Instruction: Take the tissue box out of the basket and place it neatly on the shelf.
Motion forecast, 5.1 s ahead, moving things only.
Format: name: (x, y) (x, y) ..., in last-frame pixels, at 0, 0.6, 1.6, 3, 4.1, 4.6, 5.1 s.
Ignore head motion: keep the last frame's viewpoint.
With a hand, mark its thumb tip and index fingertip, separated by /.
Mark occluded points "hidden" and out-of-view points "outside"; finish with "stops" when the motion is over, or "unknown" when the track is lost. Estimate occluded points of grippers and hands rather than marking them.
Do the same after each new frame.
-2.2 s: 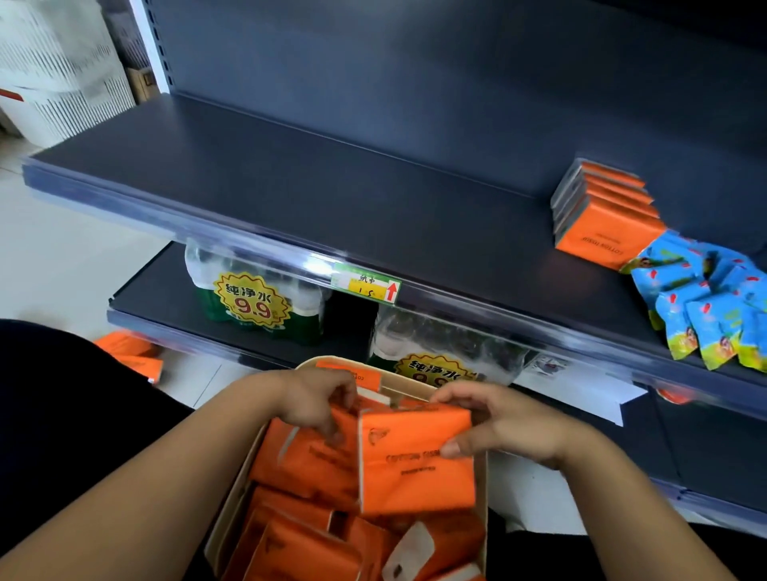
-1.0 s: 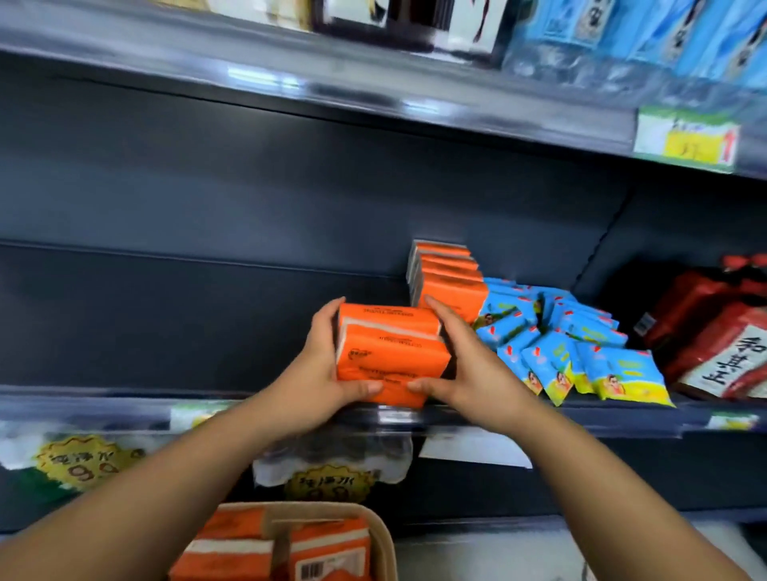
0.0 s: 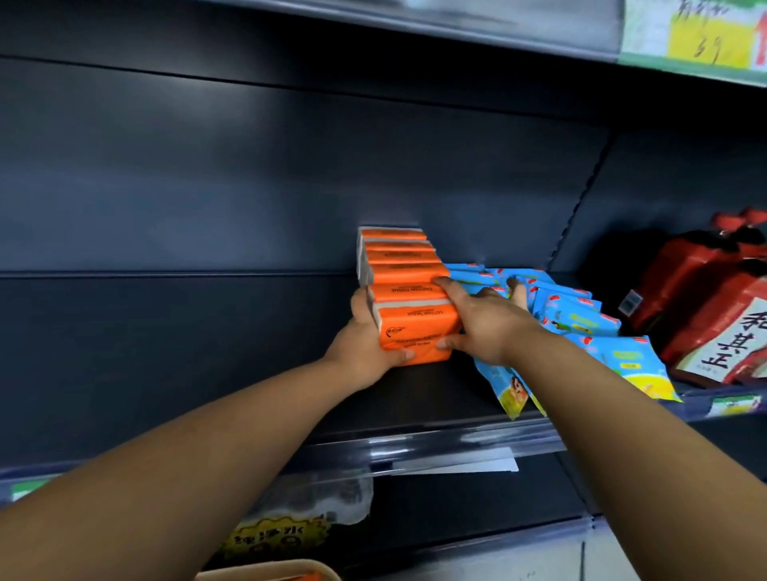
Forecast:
orange tissue pack: (416, 332) (419, 333) (410, 293) stops
orange tissue pack: hidden hidden outside outside (207, 540) (395, 327) (419, 334)
orange tissue pack: hidden hidden outside outside outside (437, 375) (439, 378)
left hand: (414, 353)/(372, 284) (378, 352)/(339, 264) outside outside (177, 572)/(179, 523) (370, 346)/(366, 318) (396, 362)/(391, 326)
right hand: (434, 335)/(437, 267) (420, 332)/(431, 258) outside outside outside/(302, 531) (461, 363)/(462, 332) (464, 370)/(467, 344)

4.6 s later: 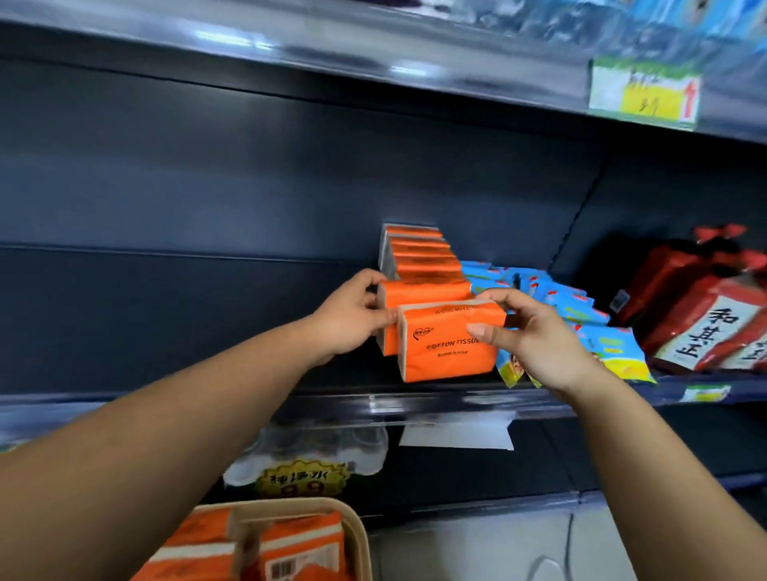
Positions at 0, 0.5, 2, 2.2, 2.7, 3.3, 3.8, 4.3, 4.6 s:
orange tissue pack: (419, 300) (435, 310) stops
orange tissue pack: (451, 340) (453, 347) (438, 353) stops
orange tissue pack: (192, 564) (192, 564) (192, 564) (192, 564) (197, 566) (202, 564) (200, 558) (205, 544) (200, 570)
left hand: (398, 316)/(396, 292) (416, 332)/(413, 304) (318, 348)/(312, 319) (245, 409)/(254, 406) outside/(174, 535) outside/(174, 522) (168, 578)/(170, 521) (179, 558)/(177, 514) (164, 580)/(173, 524)
right hand: (471, 329)/(472, 306) (472, 340)/(475, 320) (396, 319)/(398, 290) (292, 387)/(284, 363) outside/(222, 529) outside outside outside outside

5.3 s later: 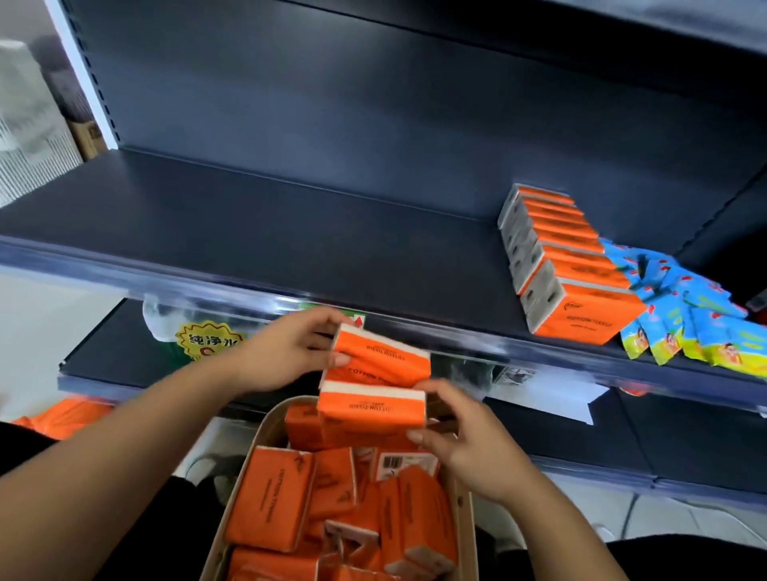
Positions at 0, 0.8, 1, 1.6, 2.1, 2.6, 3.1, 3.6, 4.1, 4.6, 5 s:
orange tissue pack: (380, 358) (441, 195) (454, 192) (480, 203) (488, 184) stops
orange tissue pack: (373, 411) (467, 274) (470, 272) (478, 263) (486, 227) (458, 223) (470, 216) (476, 215) (483, 208) stops
left hand: (346, 361)/(355, 335) (416, 192)/(416, 173) (437, 186)/(436, 170) (460, 195)/(454, 180) (466, 160)/(464, 184) (449, 214)/(450, 190) (455, 213)/(441, 184) (447, 225)/(442, 197) (427, 300)/(426, 277) (341, 483)/(356, 449) (407, 531)/(391, 489)
right hand: (407, 431)/(402, 393) (509, 277)/(507, 248) (517, 275)/(514, 245) (535, 259)/(531, 234) (526, 226)/(534, 204) (508, 213)/(503, 188) (494, 230)/(493, 199) (486, 227)/(493, 202) (445, 290)/(446, 270) (417, 487)/(412, 470) (449, 516)/(447, 508)

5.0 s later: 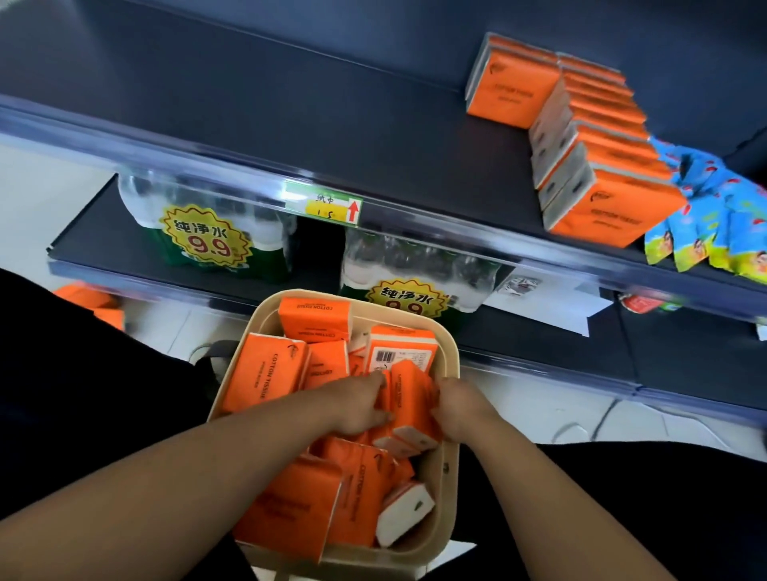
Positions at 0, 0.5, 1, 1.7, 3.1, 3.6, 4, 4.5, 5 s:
orange tissue pack: (386, 413) (385, 406) (369, 385) (391, 252) (513, 102) (525, 72) stops
orange tissue pack: (413, 405) (419, 403) (410, 369) (445, 266) (539, 129) (534, 81) (512, 110) (512, 113) (520, 112)
left hand: (396, 413)/(383, 379) (416, 395)/(385, 371) (391, 372)/(384, 345) (407, 272)/(411, 250) (488, 103)/(478, 103) (473, 37)/(469, 69) (473, 130)/(474, 96) (478, 137)/(469, 102) (486, 112)/(461, 87)
right hand: (437, 403)/(436, 398) (430, 404)/(432, 400) (419, 340)/(425, 333) (445, 291)/(488, 222) (528, 158)/(557, 116) (526, 105)/(554, 57) (536, 106)/(542, 88) (543, 118)/(555, 66) (549, 117)/(571, 74)

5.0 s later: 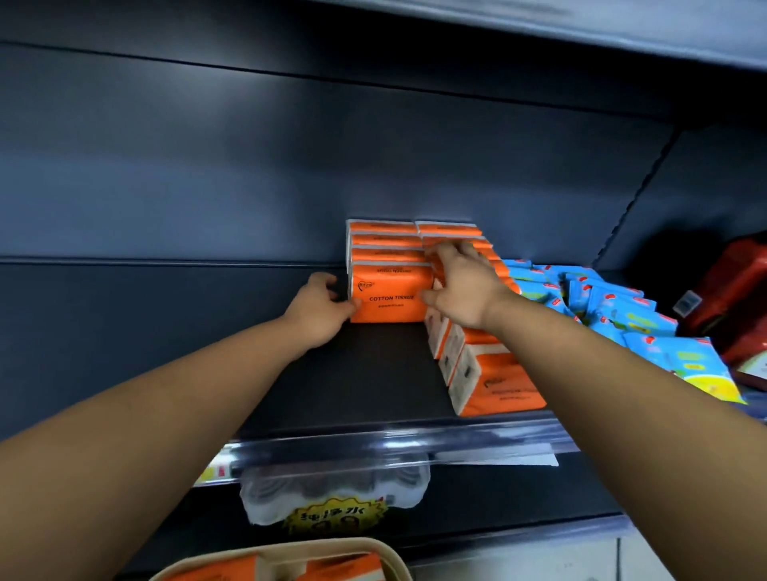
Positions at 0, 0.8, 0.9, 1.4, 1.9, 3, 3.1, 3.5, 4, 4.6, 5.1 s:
orange tissue pack: outside outside outside outside outside outside outside (224, 437) (387, 310) (379, 293) (383, 301)
orange tissue pack: hidden outside outside outside outside outside outside (360, 410) (389, 387) (389, 335) (394, 331)
left hand: (359, 297)/(333, 274) outside outside outside outside outside/(219, 574) outside/(217, 562) (271, 390)/(281, 360) (361, 299)/(362, 276) (351, 318)/(351, 315) (364, 349)/(355, 304)
right hand: (420, 293)/(428, 249) outside outside outside outside outside/(299, 572) outside/(309, 572) (363, 425)/(374, 352) (416, 389)/(410, 352) (410, 331)/(409, 296) (415, 325)/(412, 281)

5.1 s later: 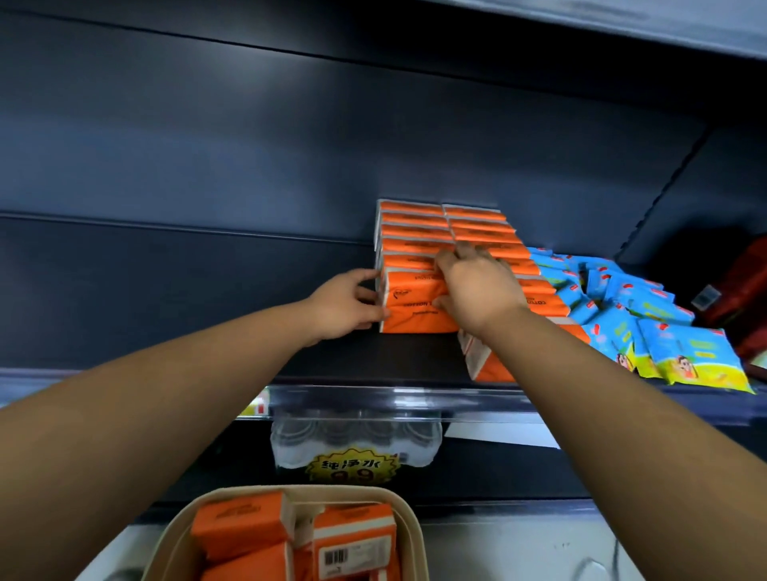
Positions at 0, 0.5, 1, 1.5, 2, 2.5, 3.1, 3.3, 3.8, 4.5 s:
orange tissue pack: (242, 523) (242, 523) (260, 528) (259, 559) (258, 565) (282, 573) outside outside (323, 452) (371, 307)
orange tissue pack: outside outside outside outside outside outside outside outside (358, 523) (423, 328)
left hand: (391, 315)/(383, 275) (334, 316)/(333, 303) (249, 543)/(254, 529) (255, 565)/(231, 574) outside/(240, 515) (261, 576)/(257, 555) outside/(273, 523) outside/(277, 541) (317, 495)/(306, 445) (379, 323)/(379, 284)
right hand: (439, 296)/(439, 255) (373, 325)/(372, 284) (323, 547)/(315, 515) outside/(337, 570) outside/(352, 557) outside/(348, 579) outside/(357, 576) outside (383, 539)/(360, 480) (442, 332)/(427, 283)

